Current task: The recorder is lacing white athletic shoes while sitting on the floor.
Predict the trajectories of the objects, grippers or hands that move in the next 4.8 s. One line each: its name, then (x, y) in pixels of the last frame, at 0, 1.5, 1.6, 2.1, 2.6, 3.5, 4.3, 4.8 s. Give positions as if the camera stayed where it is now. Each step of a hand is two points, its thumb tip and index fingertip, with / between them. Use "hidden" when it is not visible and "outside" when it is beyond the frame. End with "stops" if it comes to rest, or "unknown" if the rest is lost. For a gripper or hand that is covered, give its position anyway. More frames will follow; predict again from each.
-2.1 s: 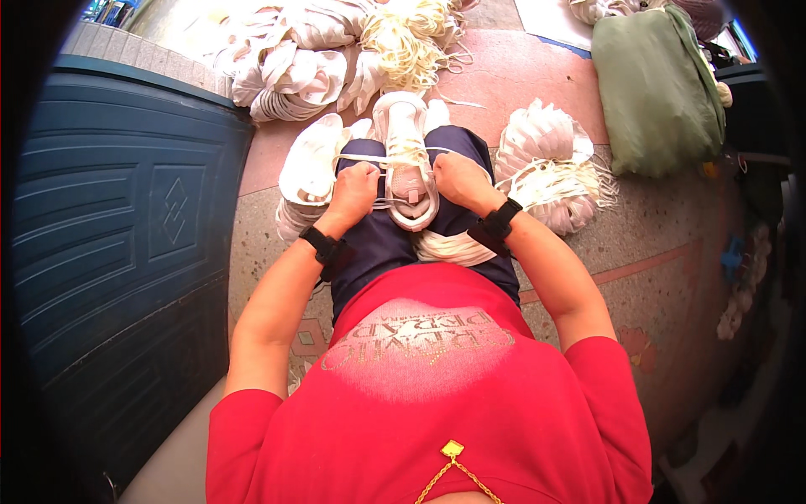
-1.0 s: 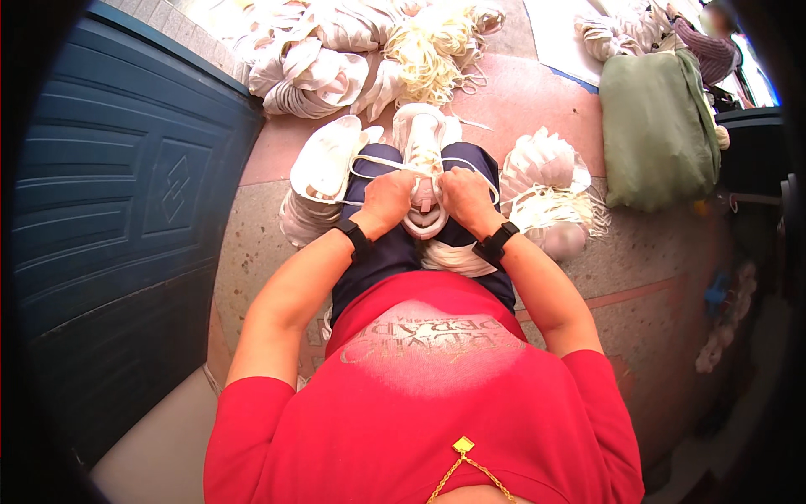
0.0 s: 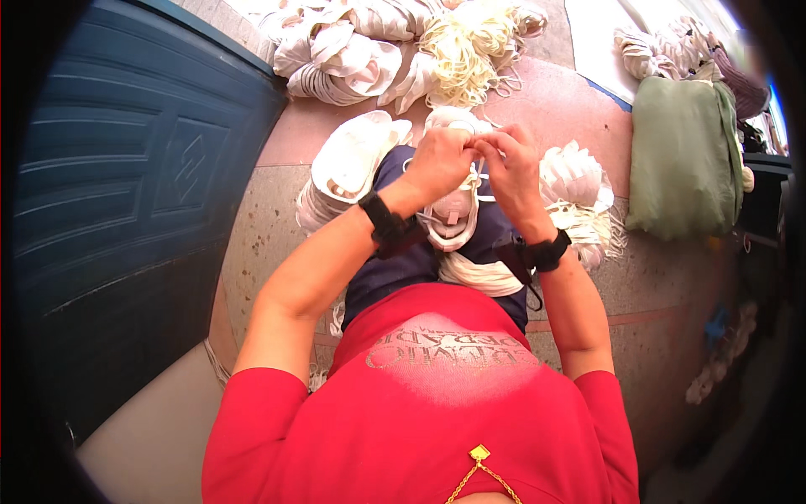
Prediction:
white shoe upper: (452, 195) (459, 234) (459, 234) (459, 234) (459, 234) hidden hidden hidden
white shoe upper: (353, 154) (429, 197) (431, 180) (427, 157) (436, 177) (460, 177) stops
cream shoelace: hidden hidden hidden (465, 258) (503, 228) (491, 195) (497, 191) (477, 179)
left hand: (478, 150)/(470, 149) (437, 162)/(426, 154) (412, 159)/(415, 138) (399, 209)/(401, 174) (417, 223)/(426, 202) (436, 236)/(440, 226) (427, 205)/(412, 194) (455, 128)/(444, 126)
right hand: (483, 148)/(486, 146) (466, 275)/(470, 276) (468, 276)/(471, 275) (472, 256)/(472, 255) (522, 230)/(511, 224) (471, 215)/(480, 212) (505, 199)/(500, 184) (478, 183)/(472, 174)

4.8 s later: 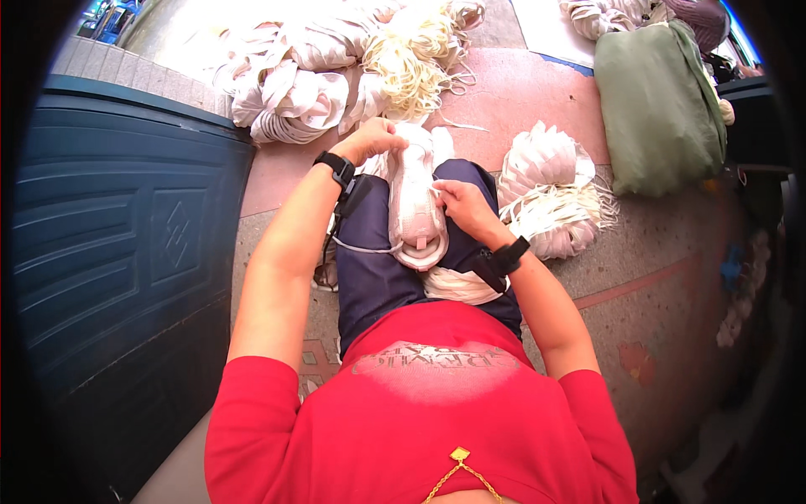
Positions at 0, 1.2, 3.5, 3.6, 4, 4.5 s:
cream shoelace: (437, 189) (416, 175) (436, 182) (436, 182) (420, 172) (413, 176)
left hand: (405, 144)/(395, 144) (411, 179)/(395, 174) (416, 182)/(417, 187) (417, 180)/(418, 186) (417, 173)/(421, 176) (401, 176)/(402, 175)
right hand: (438, 193)/(432, 184) (422, 174)/(425, 179) (443, 190)/(439, 188) (439, 189)/(436, 187) (436, 174)/(434, 174) (424, 177)/(433, 173)

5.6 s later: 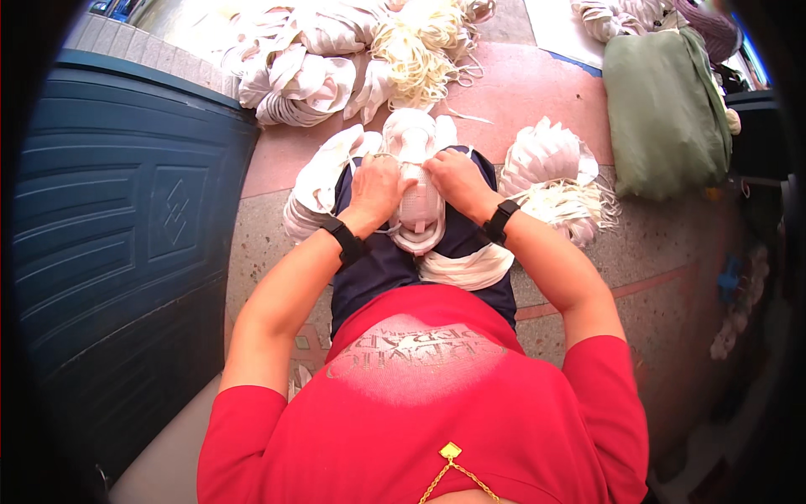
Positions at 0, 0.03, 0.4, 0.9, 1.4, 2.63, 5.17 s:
cream shoelace: (411, 163) (409, 164) (404, 162) (399, 163) (425, 179) (442, 163) (444, 165)
left hand: (403, 174)/(391, 170) (404, 176)/(392, 170) (400, 175)/(399, 167) (401, 171)/(404, 168) (421, 190)/(425, 180) (371, 143)/(371, 137) (402, 163)/(401, 162)
right hand: (432, 172)/(430, 168) (430, 174)/(429, 171) (421, 177)/(414, 173) (404, 175)/(409, 175) (440, 186)/(440, 189) (731, 133)/(713, 133) unknown

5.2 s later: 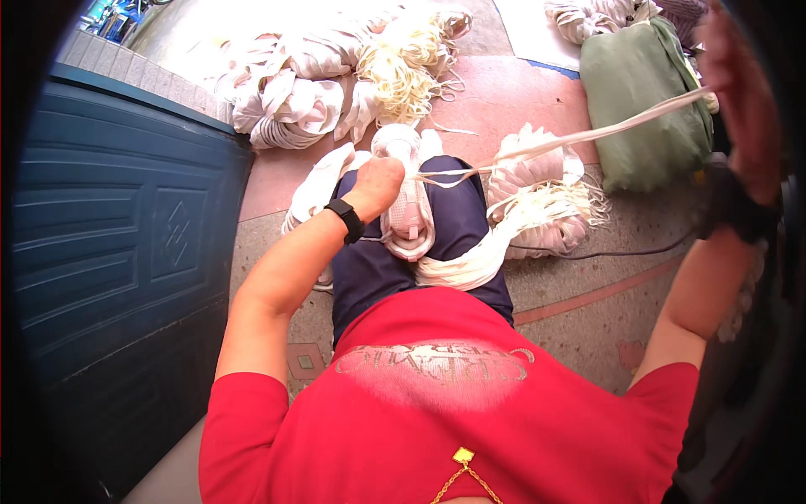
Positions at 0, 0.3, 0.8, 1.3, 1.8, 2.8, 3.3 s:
cream shoelace: (431, 175) (418, 178) (422, 177) (424, 180) (446, 202) (416, 196) (420, 131)
left hand: (391, 176)/(390, 176) (387, 172)/(384, 174) (391, 171)/(387, 175) (409, 166)/(407, 164) (410, 162)/(410, 161) (407, 151)/(406, 152) (395, 147)/(394, 142)

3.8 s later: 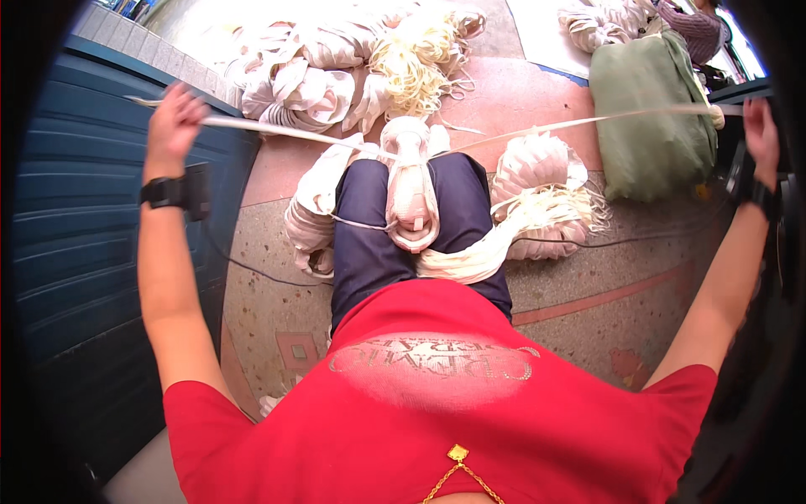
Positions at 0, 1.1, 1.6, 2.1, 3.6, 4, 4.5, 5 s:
white shoe upper: (411, 183) (393, 191) (393, 188) (394, 188) (393, 189) (390, 190) (389, 193) (396, 190)
cream shoelace: (411, 157) (390, 180) (392, 178) (393, 178) (420, 172) (391, 180) (391, 177) (398, 169)
left hand: (169, 99)/(170, 109) (366, 190)/(364, 192) (380, 186)/(372, 187) (376, 197)/(368, 195) (377, 167)/(382, 160) (365, 180)/(370, 167) (356, 170)/(358, 159) (361, 133)/(367, 143)
right hand: (744, 107)/(741, 105) (417, 183)/(420, 185) (412, 181)/(414, 178) (415, 194)/(421, 188) (711, 68)/(710, 69) (392, 194)/(397, 191) (595, 10)/(588, 14) unknown

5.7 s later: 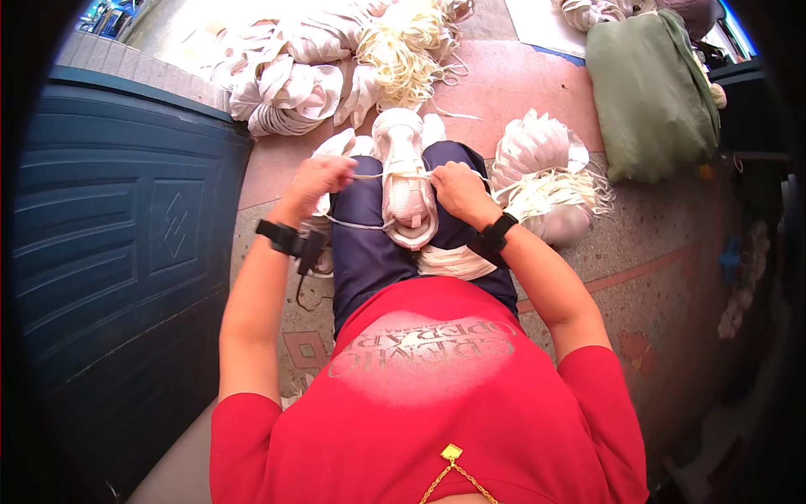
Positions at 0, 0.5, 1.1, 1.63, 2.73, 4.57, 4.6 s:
cream shoelace: (405, 174) (406, 171) (405, 171) (406, 170) (426, 170) (422, 177) (423, 177)
left hand: (348, 162)/(355, 167) (377, 183)/(376, 183) (388, 181)/(384, 184) (391, 191)/(381, 188) (404, 158)/(405, 152) (394, 163)/(389, 168) (394, 163)/(389, 166)

